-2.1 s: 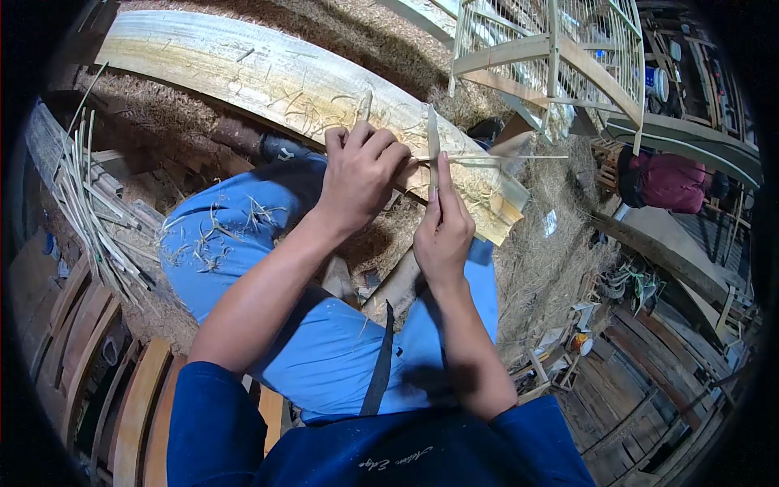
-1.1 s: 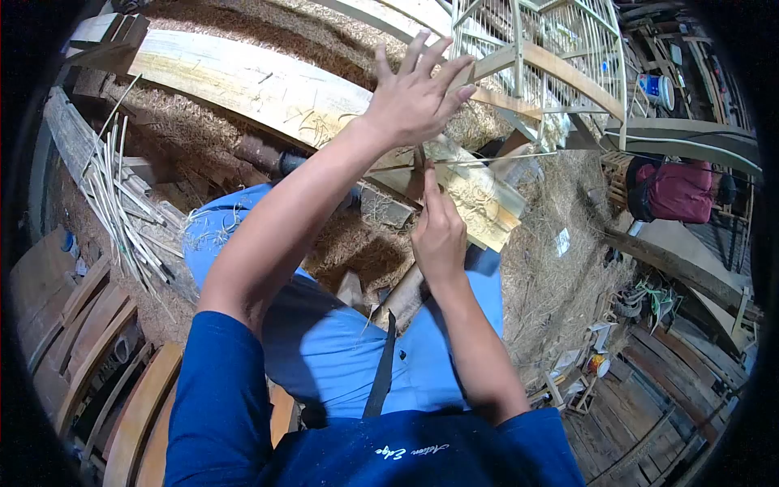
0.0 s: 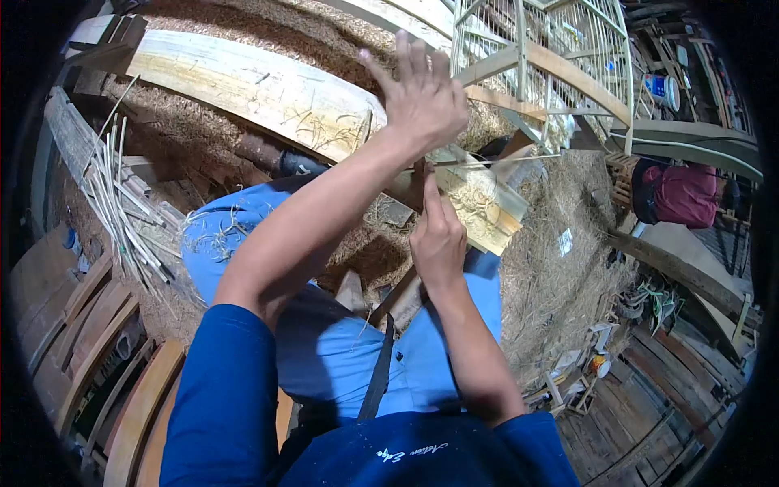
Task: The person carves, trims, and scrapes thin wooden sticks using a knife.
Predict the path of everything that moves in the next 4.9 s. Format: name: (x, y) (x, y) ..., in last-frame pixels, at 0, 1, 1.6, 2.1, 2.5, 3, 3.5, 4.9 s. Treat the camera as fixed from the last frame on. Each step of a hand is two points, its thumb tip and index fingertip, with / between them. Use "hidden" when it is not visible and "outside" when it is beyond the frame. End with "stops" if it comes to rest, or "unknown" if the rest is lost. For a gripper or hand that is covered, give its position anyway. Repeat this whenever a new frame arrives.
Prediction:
knife with dark handle: (426, 174) (430, 185) (465, 163) (443, 152) (446, 154) (456, 156) (453, 158) (421, 185)
long thin wooden stick: (477, 162) (472, 166) (491, 145) (490, 169) (496, 181) (496, 195) (493, 187) (468, 162)
left hand: (455, 82)/(438, 61) (394, 179)/(392, 172) (401, 162)/(398, 155) (394, 163)/(392, 159) (394, 166)/(394, 160) (401, 163)/(392, 163) (393, 171)/(391, 167) (394, 179)/(387, 170)
right hand: (429, 217)/(431, 170) (433, 202)/(440, 164) (460, 173)/(467, 152) (429, 171)/(433, 156) (424, 169)/(437, 162) (428, 169)/(435, 174) (427, 174)/(435, 169) (426, 207)/(428, 171)

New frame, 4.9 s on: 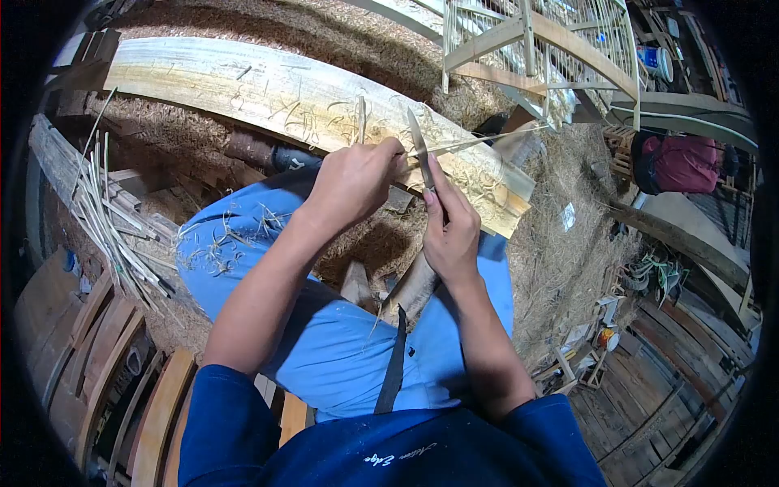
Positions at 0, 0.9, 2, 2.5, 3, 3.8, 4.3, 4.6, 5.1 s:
knife with dark handle: (425, 170) (434, 182) (463, 227) (458, 232) (462, 238) (465, 228) (459, 228) (453, 230) (462, 236)
long thin wooden stick: (472, 142) (484, 161) (554, 168) (552, 173) (534, 174) (553, 166) (552, 177) (532, 177) (522, 189)
left hand: (395, 166)/(387, 156) (402, 196)/(411, 187) (433, 217)/(427, 223) (429, 224)/(432, 225) (422, 243)/(425, 239) (440, 228)/(436, 223) (429, 228)/(429, 227) (423, 238)/(420, 236) (418, 253)/(427, 246)
right hand: (431, 193)/(431, 155) (441, 223)/(442, 169) (471, 255)/(466, 233) (464, 255)/(458, 241) (466, 260)/(459, 249) (473, 253)/(464, 238) (465, 254)/(457, 240) (460, 254)/(452, 246) (470, 247)/(462, 252)

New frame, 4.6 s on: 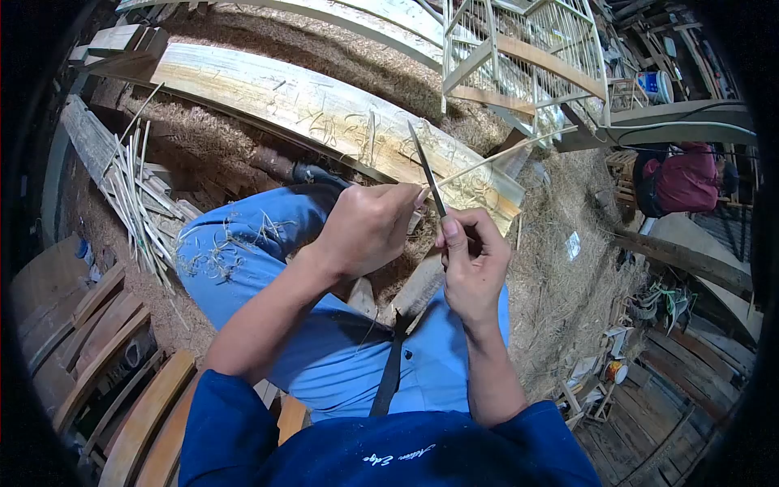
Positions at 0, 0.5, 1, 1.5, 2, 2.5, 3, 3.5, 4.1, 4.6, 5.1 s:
knife with dark handle: (438, 202) (444, 203) (466, 196) (448, 201) (440, 203) (444, 205) (500, 195) (517, 180) (527, 185) (532, 187) (501, 197)
long thin wooden stick: (499, 155) (496, 171) (519, 159) (521, 154) (506, 156) (504, 164) (521, 155) (524, 145) (532, 158) (539, 160) (508, 145)
left hand: (413, 207)/(410, 204) (410, 226)/(417, 219) (417, 206)/(416, 202) (412, 210)/(416, 200) (421, 208)/(409, 205) (408, 217)/(405, 214) (413, 203)/(410, 199) (415, 206)/(425, 201) (421, 219)/(432, 209) (422, 216)/(433, 205) (418, 188)/(424, 178)
right hand: (443, 221)/(438, 217) (450, 210)/(446, 219) (476, 211)/(464, 209) (458, 221)/(449, 213) (448, 222)/(441, 220) (451, 218)/(445, 226) (486, 199)/(468, 199) (497, 155)/(479, 171) (510, 162)/(487, 177) (510, 163)/(489, 178) (500, 180)/(474, 177)

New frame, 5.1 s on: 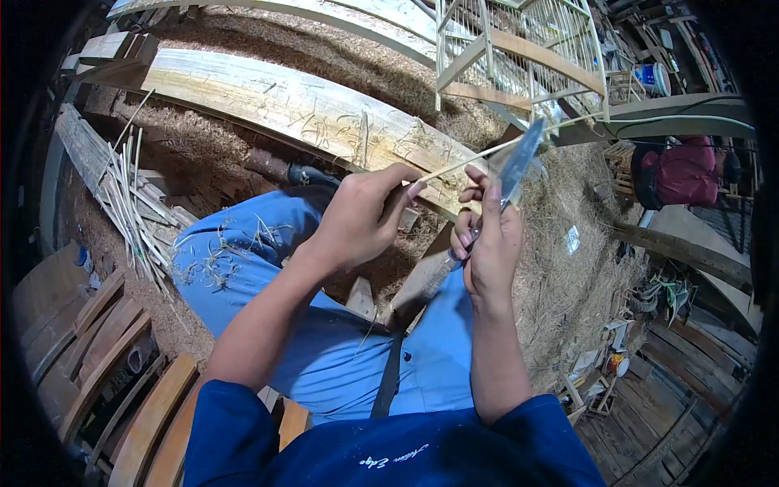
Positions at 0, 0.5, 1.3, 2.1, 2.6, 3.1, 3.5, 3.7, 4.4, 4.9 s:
knife with dark handle: (498, 198) (433, 186) (430, 174) (427, 173) (426, 173) (426, 177) (426, 178) (422, 171) (423, 169) (436, 171)
long thin wooden stick: (504, 145) (465, 148) (460, 146) (462, 143) (462, 143) (463, 145) (444, 140) (443, 143) (457, 143) (454, 152)
short flat wooden stick: (363, 138) (363, 138) (363, 138) (363, 138) (363, 138) (374, 134) (391, 140) (392, 139) (390, 137) (385, 127)
left hand: (412, 192)/(418, 181) (404, 171)/(408, 162) (395, 171)/(404, 159) (393, 171)/(400, 159) (395, 170)/(399, 160) (384, 172)/(387, 161) (383, 172)/(387, 158) (382, 169)/(389, 153) (380, 170)/(390, 155) (385, 159)/(391, 151)
right hand: (497, 182)/(470, 178) (435, 201)/(438, 177) (434, 190)/(434, 169) (431, 187)/(431, 166) (431, 189)/(428, 163) (432, 202)/(428, 163) (431, 196)/(428, 166) (429, 190)/(429, 159) (427, 178)/(428, 154) (431, 177)/(435, 162)

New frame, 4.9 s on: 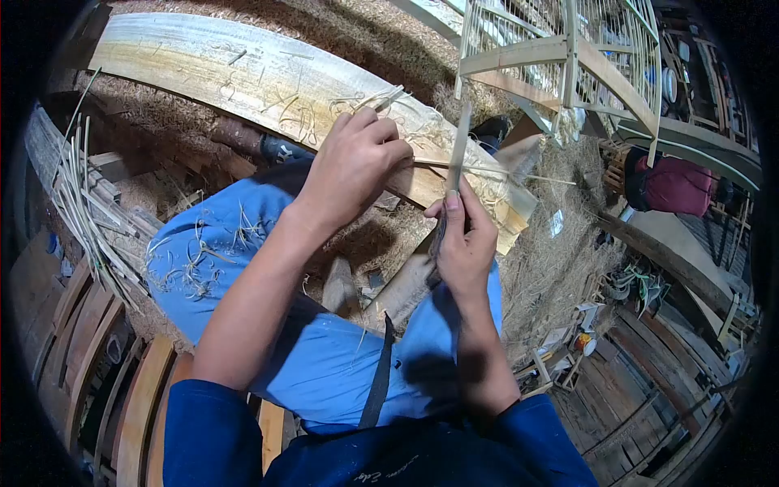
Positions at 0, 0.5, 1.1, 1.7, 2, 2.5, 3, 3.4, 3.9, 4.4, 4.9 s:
knife with dark handle: (453, 185) (473, 179) (435, 176) (431, 173) (431, 171) (430, 172) (428, 170) stops
long thin wooden stick: (482, 169) (470, 170) (469, 173) (465, 167) (466, 165) (461, 167) (462, 170) (461, 166) (461, 167) (461, 166) (452, 173)
left hand: (392, 166)/(400, 155) (385, 159)/(400, 149) (388, 157)/(403, 147) (392, 154)/(396, 146) (386, 156)/(393, 148) (377, 149)/(399, 139) (380, 148)/(399, 139) (380, 148)/(400, 138) (381, 150)/(400, 138) (379, 149)/(399, 138) (411, 196)/(378, 187)
right hand: (448, 195)/(452, 170) (470, 174)/(467, 160) (459, 124)/(452, 123) (449, 105)/(446, 110) (448, 104)/(445, 109) (451, 105)/(444, 111) (455, 103)/(446, 110) (451, 99)/(444, 107) (450, 100)/(446, 108) (444, 99)/(451, 107) (449, 104)/(451, 113)

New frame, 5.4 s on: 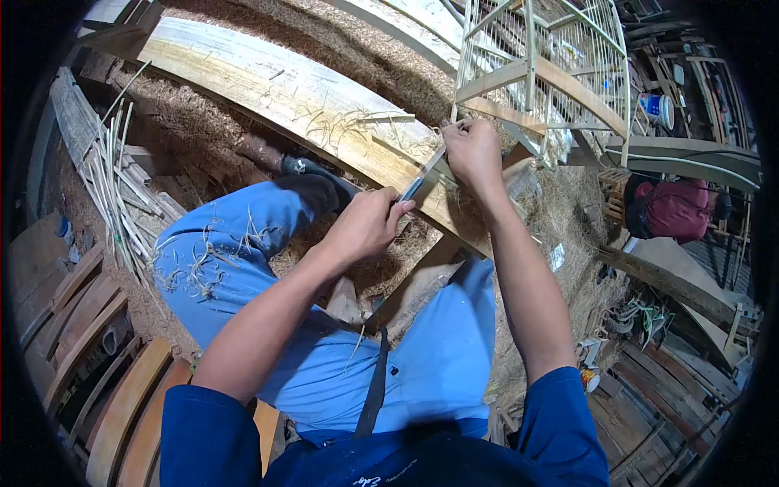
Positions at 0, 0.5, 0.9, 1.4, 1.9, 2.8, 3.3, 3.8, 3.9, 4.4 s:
right hand: (450, 128)/(452, 138) (442, 107)/(447, 109) (413, 100)/(431, 115) (405, 99)/(420, 118) (405, 107)/(411, 119) (398, 106)/(408, 118) (422, 100)/(437, 123) (430, 111)/(446, 134) (429, 111)/(444, 132) (406, 101)/(422, 111)

